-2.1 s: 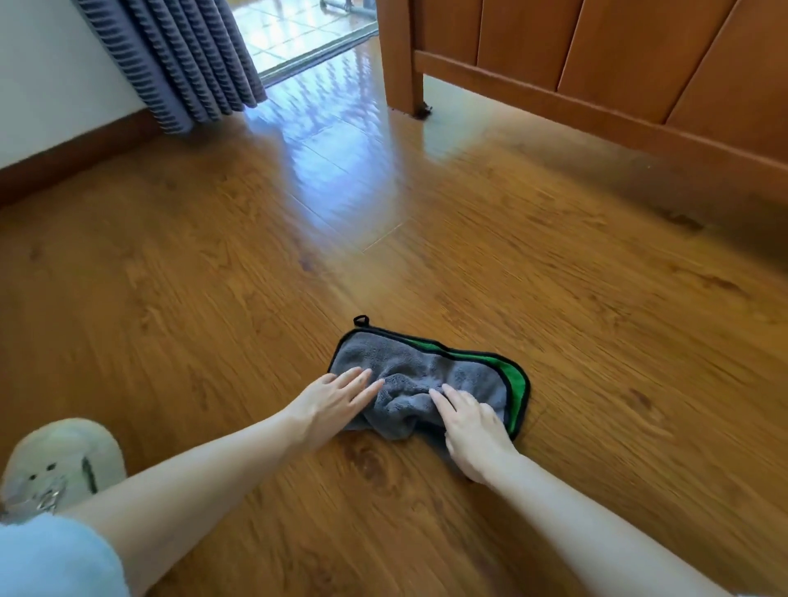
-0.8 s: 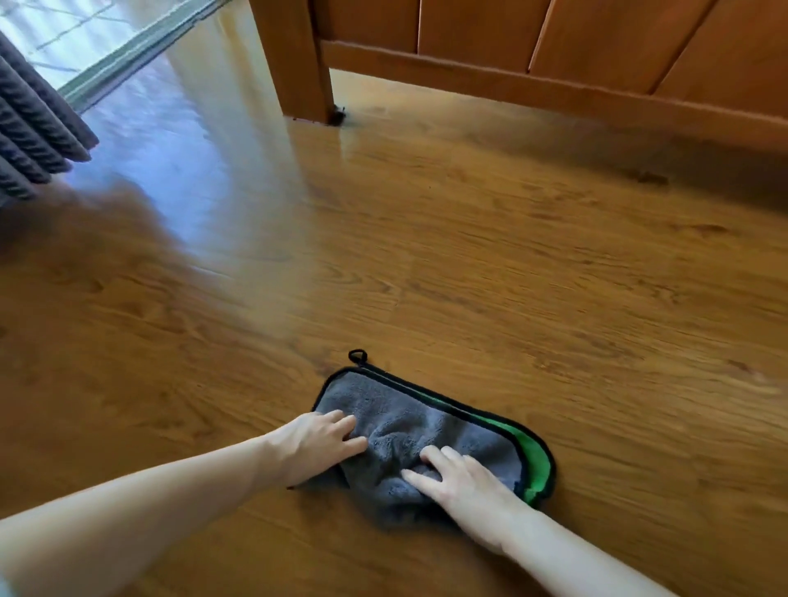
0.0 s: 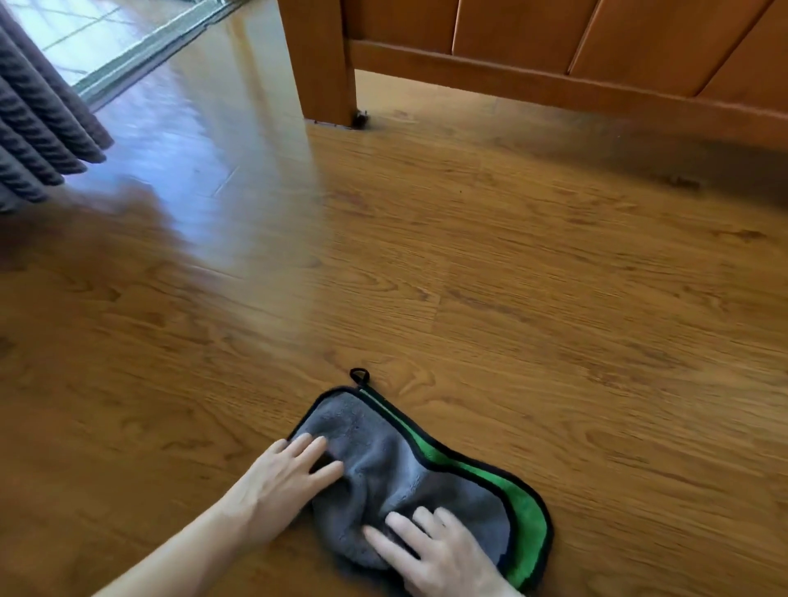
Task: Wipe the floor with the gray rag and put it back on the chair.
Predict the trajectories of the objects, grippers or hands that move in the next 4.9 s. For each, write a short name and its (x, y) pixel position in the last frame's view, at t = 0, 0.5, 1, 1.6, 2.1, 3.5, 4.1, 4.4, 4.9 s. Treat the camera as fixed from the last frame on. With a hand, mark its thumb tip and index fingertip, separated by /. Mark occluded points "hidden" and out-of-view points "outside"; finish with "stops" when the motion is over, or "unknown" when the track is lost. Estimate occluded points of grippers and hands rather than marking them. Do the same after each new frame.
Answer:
gray and green rag: (412, 490) (434, 285) (444, 231) (443, 228) (419, 311) (382, 288) (360, 209) (361, 211) (371, 256)
left hand: (293, 521)/(333, 481) (377, 309)/(386, 275) (399, 232)/(405, 203) (394, 239)/(401, 215) (320, 382)/(361, 329) (360, 301)/(349, 268) (343, 215)/(334, 192) (347, 220)/(337, 195) (354, 284)/(344, 251)
right hand: (399, 528)/(367, 515) (462, 298)/(443, 288) (462, 232)/(449, 222) (462, 220)/(439, 214) (450, 349)/(419, 331) (378, 297)/(368, 271) (357, 213)/(349, 195) (369, 223)/(350, 199) (382, 277)/(356, 252)

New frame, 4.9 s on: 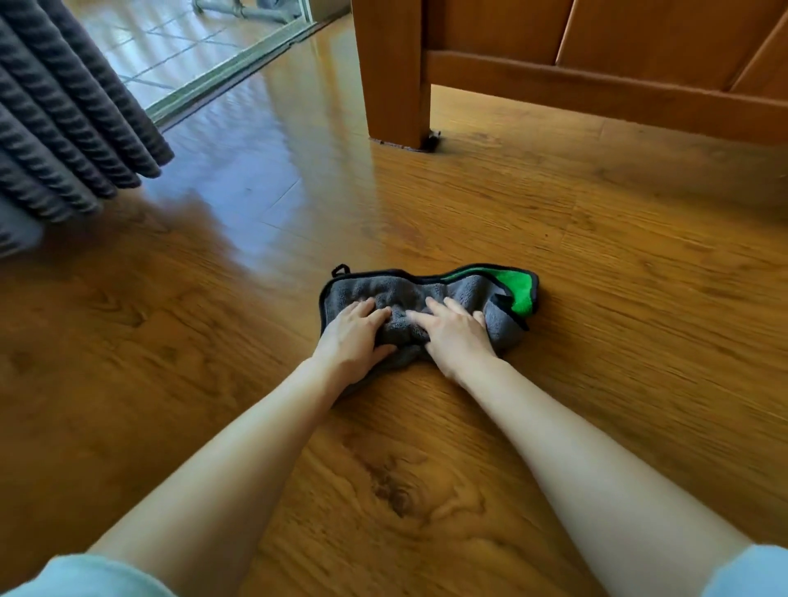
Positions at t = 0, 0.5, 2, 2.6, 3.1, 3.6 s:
gray and green rag: (421, 308) (372, 515) (224, 510) outside outside outside
left hand: (396, 342)/(389, 297) outside/(311, 544) outside/(118, 552) outside outside/(614, 567) outside
right hand: (431, 335)/(404, 300) outside/(357, 554) (241, 568)/(225, 561) outside outside outside

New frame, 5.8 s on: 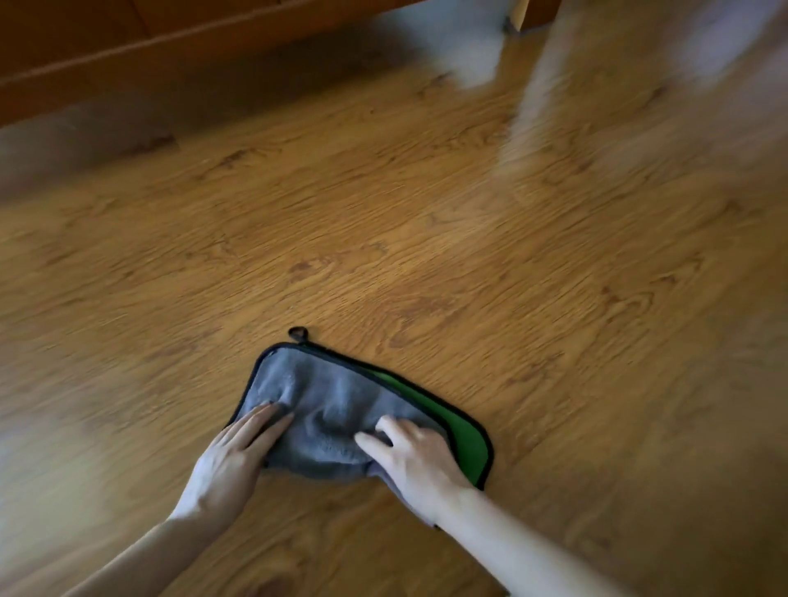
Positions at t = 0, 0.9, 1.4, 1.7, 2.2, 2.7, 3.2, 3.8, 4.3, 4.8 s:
gray and green rag: (357, 418) (615, 296) (616, 337) (620, 332) (608, 363) (655, 312) (748, 249) (646, 293) (538, 325) (527, 334)
left hand: (266, 459)/(293, 405) (552, 305)/(586, 268) (573, 331)/(544, 352) (507, 364)/(537, 344) (487, 395)/(546, 361) (563, 330)/(622, 288) (701, 247)/(744, 210) (546, 294)/(592, 267) (428, 298)/(446, 255) (508, 357)/(457, 324)
right hand: (381, 462)/(362, 440) (628, 344)/(630, 315) (621, 366)/(619, 344) (633, 346)/(628, 330) (632, 396)/(629, 363) (658, 357)/(667, 329) (756, 303)/(779, 272) (649, 318)/(644, 294) (553, 305)/(536, 280) (558, 339)/(530, 307)

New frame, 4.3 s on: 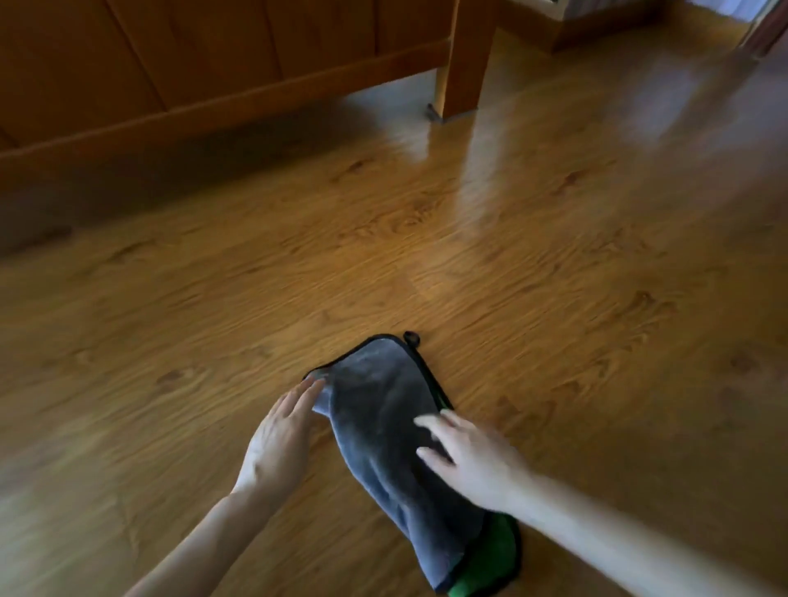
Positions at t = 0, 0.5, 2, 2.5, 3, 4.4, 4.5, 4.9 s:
gray and green rag: (406, 458) (406, 460) (425, 385) (430, 419) (432, 475) (422, 459) (449, 421) (470, 399)
left hand: (292, 421)/(317, 369) (382, 489)/(331, 446) (367, 442)/(376, 411) (419, 451)/(403, 379) (401, 544)/(409, 455) (341, 516)/(388, 452) (380, 469)/(414, 408) (419, 426)/(448, 389)
right hand: (416, 439)/(407, 404) (439, 467)/(415, 424) (493, 435)/(480, 403) (438, 439)/(418, 390) (446, 560)/(426, 489) (439, 488)/(419, 441) (465, 451)/(450, 405) (480, 431)/(475, 386)

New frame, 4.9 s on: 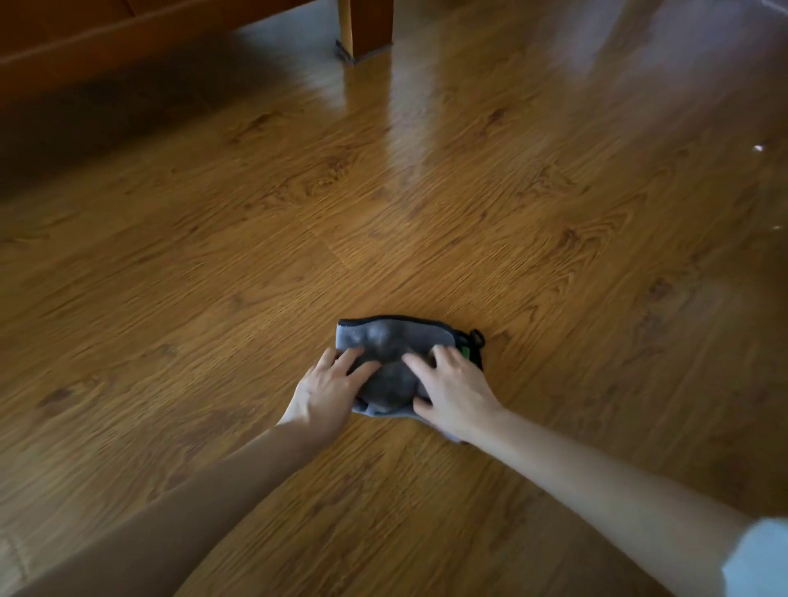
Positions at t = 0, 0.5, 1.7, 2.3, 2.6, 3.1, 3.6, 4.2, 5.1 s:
gray and green rag: (401, 367) (353, 456) (335, 368) outside hidden hidden hidden hidden hidden
left hand: (352, 403)/(377, 360) (314, 516)/(320, 446) (278, 424)/(304, 370) outside unknown
right hand: (413, 397)/(405, 352) (376, 499)/(360, 446) (391, 400)/(371, 376) unknown

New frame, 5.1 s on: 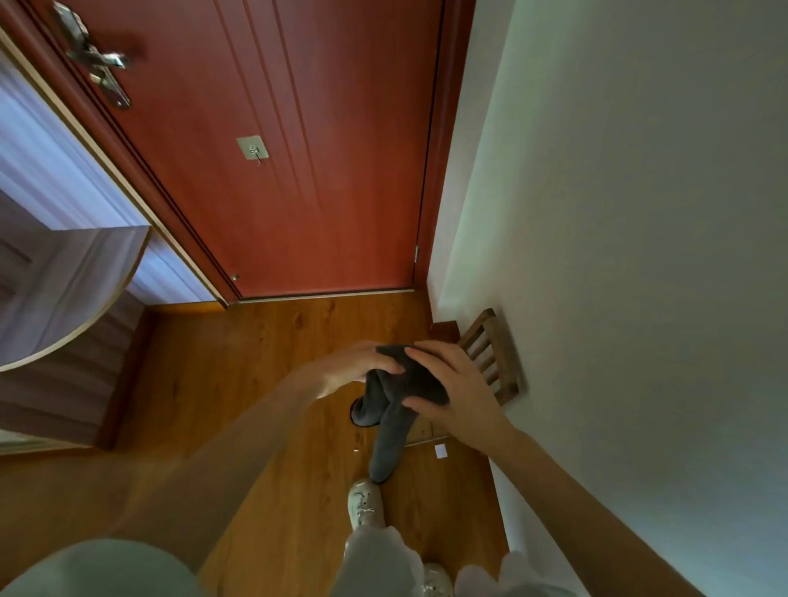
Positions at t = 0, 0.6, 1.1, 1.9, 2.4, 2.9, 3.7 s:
gray and green rag: (396, 400) (384, 325) (412, 300) (422, 313) (424, 321) (428, 340) (419, 392)
left hand: (405, 367)/(412, 371) (373, 317)/(387, 295) (417, 320)/(389, 267) (409, 292)/(414, 293) (404, 302)/(413, 296) (410, 331)/(415, 323) (397, 442)/(405, 425)
right hand: (402, 388)/(407, 343) (403, 292)/(404, 292) (428, 267)/(430, 268) (440, 324)/(442, 284) (438, 313)/(445, 305) (440, 340)/(442, 331) (439, 442)/(434, 420)

